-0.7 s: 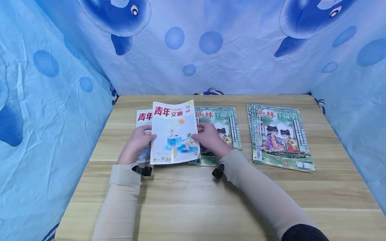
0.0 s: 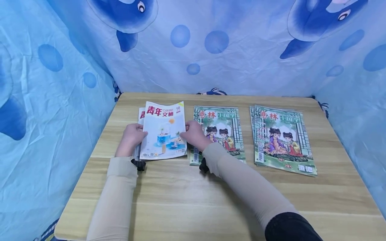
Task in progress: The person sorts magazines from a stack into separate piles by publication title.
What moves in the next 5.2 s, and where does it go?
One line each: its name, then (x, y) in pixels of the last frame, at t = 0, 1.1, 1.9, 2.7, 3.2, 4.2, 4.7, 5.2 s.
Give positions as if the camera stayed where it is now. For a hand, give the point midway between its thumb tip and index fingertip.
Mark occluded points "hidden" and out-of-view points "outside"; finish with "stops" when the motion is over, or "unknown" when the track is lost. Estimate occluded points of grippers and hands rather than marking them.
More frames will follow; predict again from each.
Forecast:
left hand: (140, 130) (139, 129) (160, 115) (186, 121) (190, 124) (193, 129) stops
right hand: (179, 131) (178, 133) (196, 121) (236, 123) (241, 127) (238, 133) stops

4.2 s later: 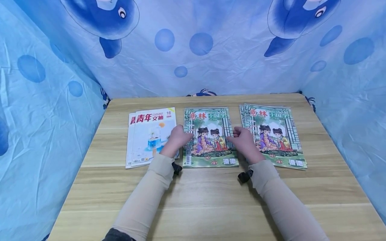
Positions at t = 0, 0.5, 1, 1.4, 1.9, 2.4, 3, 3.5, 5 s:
green illustrated magazine: (210, 137) (210, 137) (211, 136) (210, 132) (219, 129) (241, 130) (269, 132) (278, 134) (279, 137)
left hand: (184, 131) (184, 130) (187, 131) (186, 128) (194, 125) (214, 125) (242, 125) (250, 130) (245, 139)
right hand: (228, 132) (229, 133) (229, 132) (229, 132) (238, 130) (261, 129) (288, 132) (298, 134) (298, 138)

